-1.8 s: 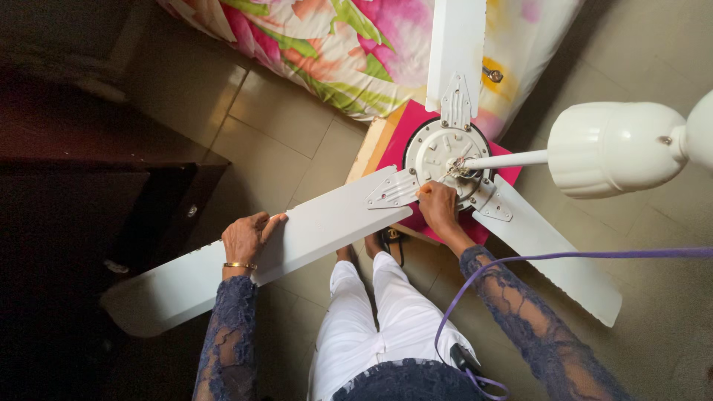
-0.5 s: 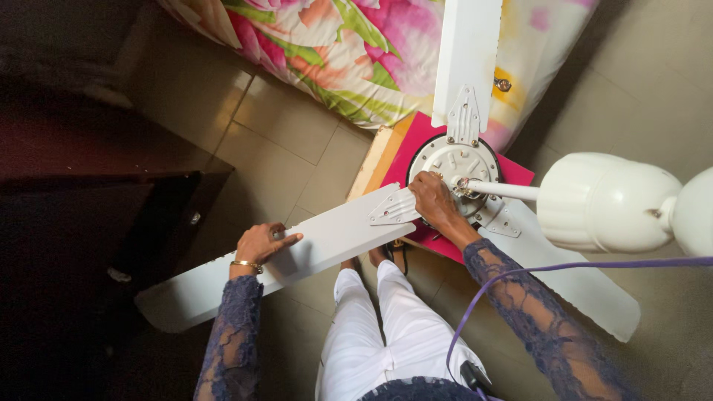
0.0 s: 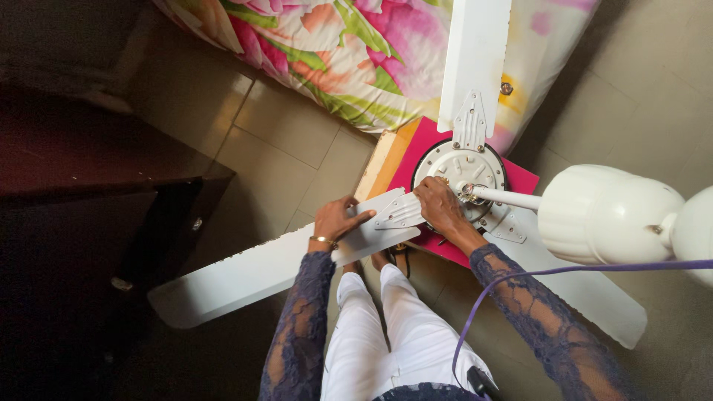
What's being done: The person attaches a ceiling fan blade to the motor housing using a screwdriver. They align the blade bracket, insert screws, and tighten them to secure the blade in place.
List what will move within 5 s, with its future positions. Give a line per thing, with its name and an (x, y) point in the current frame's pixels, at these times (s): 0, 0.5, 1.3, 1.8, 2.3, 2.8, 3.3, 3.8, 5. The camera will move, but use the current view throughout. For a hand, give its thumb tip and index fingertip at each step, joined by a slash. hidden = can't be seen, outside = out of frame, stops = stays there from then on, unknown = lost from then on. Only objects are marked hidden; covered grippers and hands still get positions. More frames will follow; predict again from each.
white three-blade ceiling fan: (459, 184) (462, 180) (459, 172) (444, 187) (472, 127) stops
orange and black screwdriver: hidden hidden hidden hidden (442, 235) (437, 254) (474, 266) (519, 189) (491, 173)
left hand: (374, 214)/(354, 207) (385, 211)/(363, 204) (381, 207)/(358, 199) (365, 212)/(356, 193) (356, 287)/(350, 279) (399, 300)/(399, 285) (413, 264)/(418, 254) (439, 185)/(442, 182) (463, 176)/(471, 179)
right hand: (418, 194)/(417, 193) (422, 192)/(420, 190) (424, 202)/(426, 197) (442, 233)/(450, 232) (431, 241)/(431, 246) (401, 284)/(399, 273) (487, 275)/(482, 262) (517, 197)/(513, 184) (507, 194)/(499, 180)

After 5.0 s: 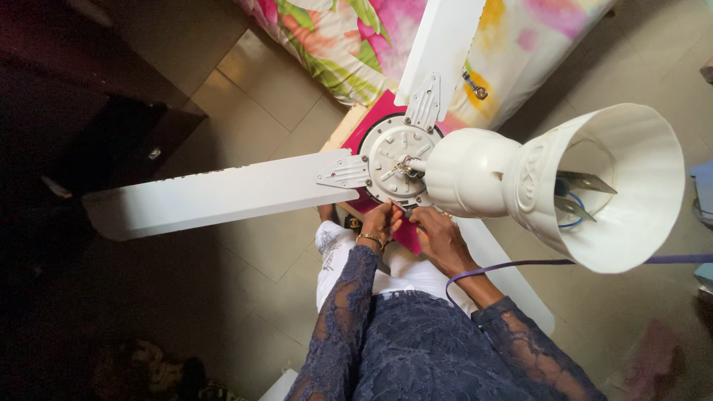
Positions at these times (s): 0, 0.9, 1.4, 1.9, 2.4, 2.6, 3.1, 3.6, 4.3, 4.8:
right hand: (420, 231)/(415, 219) (416, 226)/(413, 211) (412, 233)/(404, 217) (413, 235)/(399, 214) (406, 223)/(408, 208) (404, 217)/(413, 197) (401, 220)/(408, 197) (408, 210)/(403, 196) (409, 210)/(407, 201) (411, 222)/(407, 206)

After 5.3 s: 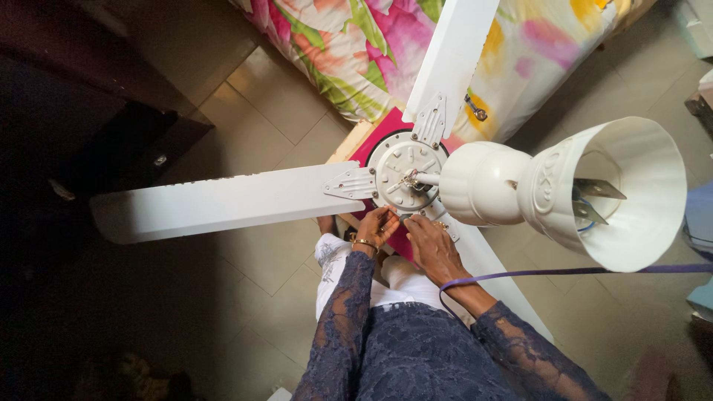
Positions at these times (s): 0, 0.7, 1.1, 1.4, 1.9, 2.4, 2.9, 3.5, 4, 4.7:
white three-blade ceiling fan: (408, 175) (408, 175) (408, 175) (408, 175) (450, 174) (444, 168) (445, 160) (437, 158) (439, 154) (435, 160)
orange and black screwdriver: (405, 221) (400, 222) (398, 229) (398, 194) (414, 178) (399, 182) (398, 175) (389, 177) (402, 190) (401, 196)
left hand: (384, 205)/(391, 208) (386, 203)/(391, 208) (384, 202)/(388, 211) (350, 194)/(353, 200) (328, 204)/(313, 208) (326, 203)/(315, 210) (321, 202)/(310, 211) (314, 207)/(306, 215) (316, 205)/(307, 213) (311, 210)/(319, 198)
right hand: (410, 237)/(407, 221) (403, 238)/(400, 220) (386, 233)/(389, 217) (388, 200)/(396, 196) (407, 180)/(411, 178) (403, 186)/(400, 183) (399, 180)/(398, 176) (396, 181)/(390, 177) (396, 190)/(403, 189) (399, 199)/(401, 194)

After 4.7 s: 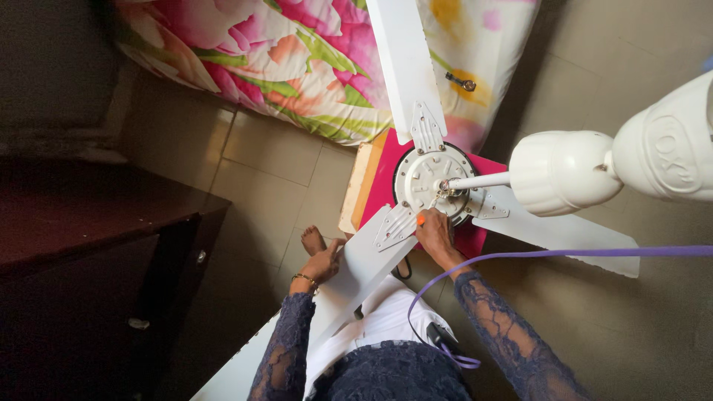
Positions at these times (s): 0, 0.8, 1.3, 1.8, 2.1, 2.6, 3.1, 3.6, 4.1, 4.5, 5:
left hand: (339, 259)/(343, 244) (354, 244)/(345, 253) (356, 244)/(345, 256) (355, 244)/(346, 254) (353, 243)/(342, 253) (355, 243)/(343, 252) (355, 247)/(344, 254) (352, 244)/(342, 251) stops

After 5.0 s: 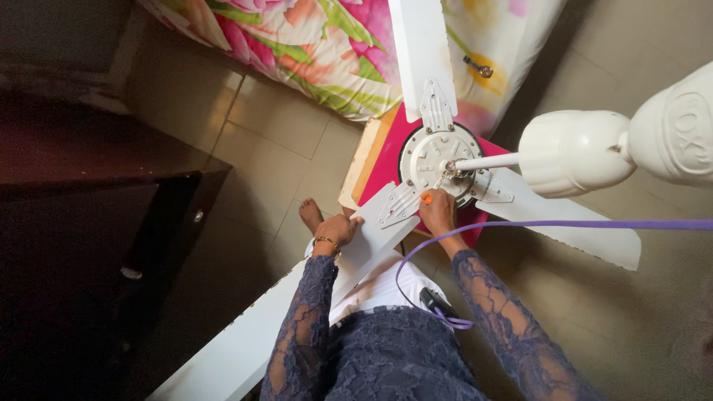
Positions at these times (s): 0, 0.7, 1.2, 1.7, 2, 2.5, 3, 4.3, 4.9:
white three-blade ceiling fan: (441, 164) (436, 159) (444, 156) (446, 155) (443, 159) (450, 162) (451, 159) (445, 124) (440, 104)
orange and black screwdriver: (427, 198) (431, 200) (432, 196) (433, 195) (426, 194) (422, 180) (427, 176) (478, 206) (543, 172)
left hand: (360, 218)/(349, 228) (355, 215)/(345, 227) (359, 213)/(350, 224) (361, 210)/(351, 221) (360, 212)/(349, 224) (366, 215)/(353, 227) (367, 210)/(357, 219) (367, 191)/(356, 200) (369, 191)/(359, 200)
right hand: (423, 199)/(424, 197) (424, 201)/(426, 191) (424, 198)/(426, 190) (425, 196)/(427, 191) (422, 193)/(420, 186) (416, 181)/(417, 176) (418, 178)/(423, 173) (464, 207)/(469, 199) (528, 179)/(530, 169)

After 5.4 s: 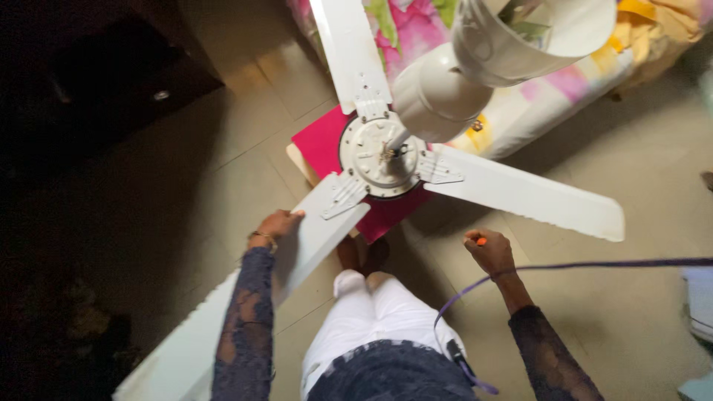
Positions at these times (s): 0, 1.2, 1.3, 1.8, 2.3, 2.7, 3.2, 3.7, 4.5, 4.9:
white three-blade ceiling fan: (382, 154) (411, 171) (411, 174) (409, 175) (407, 172) (409, 172) (418, 170) stops
orange and black screwdriver: (478, 239) (421, 221) (417, 224) (416, 223) (411, 220) (430, 212) (423, 215) stops
left hand: (303, 212)/(293, 221) (369, 268)/(367, 276) (370, 269)/(368, 276) (373, 273)/(372, 281) (375, 270)/(370, 280) (375, 269)/(371, 278) (382, 266)/(378, 276) (389, 268)/(379, 274) stops
right hand: (465, 239)/(468, 235) (420, 232)/(418, 219) (415, 229)/(416, 220) (415, 223)/(415, 222) (417, 225)/(411, 226) (427, 217)/(423, 208) stops

